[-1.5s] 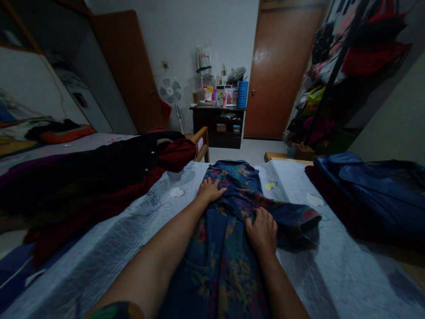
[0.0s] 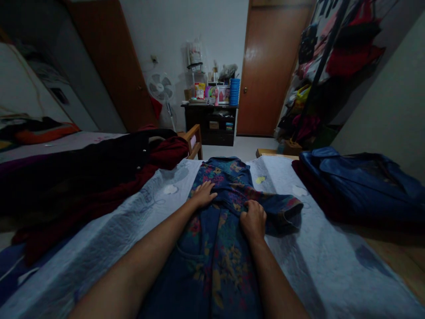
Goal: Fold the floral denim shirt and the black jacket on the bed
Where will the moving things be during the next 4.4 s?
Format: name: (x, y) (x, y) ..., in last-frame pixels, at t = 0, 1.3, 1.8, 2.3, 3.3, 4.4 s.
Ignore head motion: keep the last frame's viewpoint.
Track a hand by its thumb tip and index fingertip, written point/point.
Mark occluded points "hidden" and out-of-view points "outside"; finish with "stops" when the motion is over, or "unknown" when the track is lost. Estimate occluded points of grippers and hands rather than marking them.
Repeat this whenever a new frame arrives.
left hand: (217, 193)/(215, 184) (212, 198)/(215, 191) (226, 207)/(229, 200) (234, 211)/(236, 212) (241, 213)/(237, 196) (226, 177)/(222, 171)
right hand: (248, 213)/(245, 205) (306, 204)/(311, 199) (305, 209)/(307, 199) (304, 200)/(304, 202) unknown

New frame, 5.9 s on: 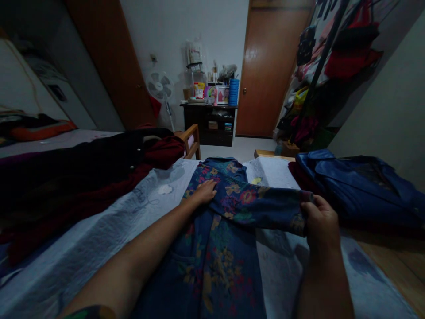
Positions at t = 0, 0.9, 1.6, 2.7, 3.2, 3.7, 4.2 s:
floral denim shirt: (221, 211) (219, 213) (213, 219) (219, 212) (218, 212) (219, 209) (215, 205)
left hand: (216, 191)/(217, 184) (214, 177)/(214, 179) (195, 199)/(198, 194) (202, 201)/(207, 193) (204, 197)/(209, 193) (219, 184)/(218, 180) unknown
right hand: (301, 203)/(301, 197) (222, 260)/(215, 256) (217, 251)/(213, 248) unknown

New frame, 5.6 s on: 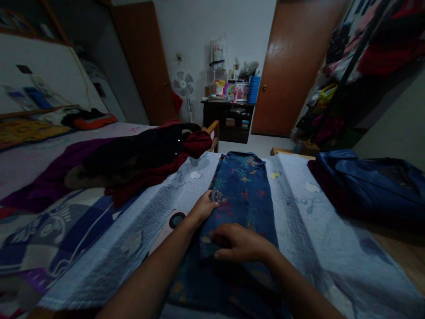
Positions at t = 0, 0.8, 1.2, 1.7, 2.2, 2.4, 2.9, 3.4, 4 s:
left hand: (218, 205)/(218, 193) (232, 235)/(230, 211) (232, 234)/(229, 210) (232, 235)/(229, 210) (231, 234)/(228, 210) (231, 235)/(229, 210) (229, 222)/(227, 204) (229, 179)/(230, 173) (225, 179)/(225, 172)
right hand: (219, 253)/(214, 243) (242, 193)/(242, 188) (238, 190)/(239, 181) (242, 187)/(240, 184) (240, 183)/(238, 182) (243, 183)/(242, 180) (244, 183)/(240, 179) (244, 184)/(240, 180) (245, 181)/(245, 182)

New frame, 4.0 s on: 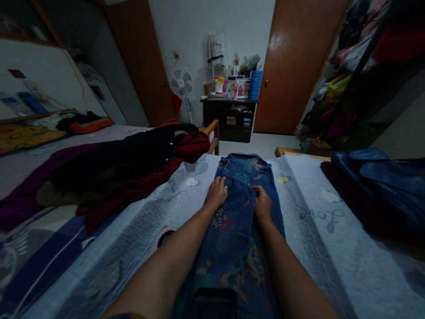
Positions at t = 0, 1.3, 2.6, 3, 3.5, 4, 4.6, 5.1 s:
floral denim shirt: (243, 205) (243, 209) (241, 207) (239, 214) (238, 220) stops
left hand: (226, 187)/(225, 178) (210, 244)/(212, 218) (225, 297)/(234, 274) (223, 307)/(236, 287) (203, 299)/(226, 280) (201, 307)/(217, 290) (230, 299)/(235, 251) (235, 305)/(234, 253)
right hand: (248, 190)/(249, 190) (225, 193)/(228, 182) (225, 206)/(226, 194) (225, 237)/(225, 218) (247, 301)/(230, 287) outside/(228, 297) (229, 280)/(229, 246) (233, 295)/(236, 257)

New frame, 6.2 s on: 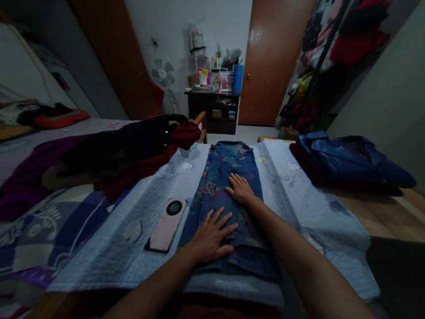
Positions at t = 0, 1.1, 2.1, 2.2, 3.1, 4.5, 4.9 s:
left hand: (232, 251)/(238, 226) (232, 250)/(238, 226) (222, 250)/(230, 233) (223, 259)/(229, 233) (212, 270)/(229, 237) (192, 249)/(213, 229) (193, 236)/(190, 207)
right hand: (226, 189)/(229, 177) (233, 213)/(234, 197) (241, 248)/(231, 235) (243, 253)/(232, 236) (238, 273)/(229, 232) (239, 241)/(230, 236) (237, 238)/(230, 234)

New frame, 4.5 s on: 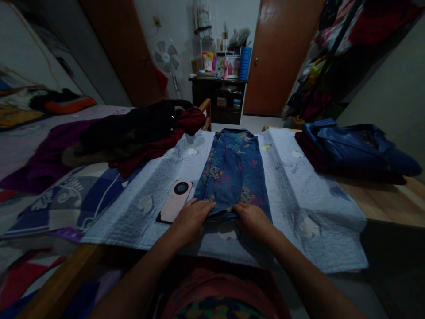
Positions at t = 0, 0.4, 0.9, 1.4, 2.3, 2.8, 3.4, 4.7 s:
left hand: (199, 221)/(217, 206) (199, 211)/(197, 187) (213, 211)/(217, 203) (217, 215)/(223, 199) (230, 207)/(230, 203) (229, 203)/(227, 198) (229, 195)/(225, 192) (228, 203)/(226, 198)
right hand: (241, 217)/(233, 213) (240, 215)/(233, 211) (243, 221)/(231, 212) (242, 212)/(234, 211) (270, 214)/(261, 195) (262, 215)/(259, 195) (264, 195)/(259, 185) (261, 197)/(258, 188)

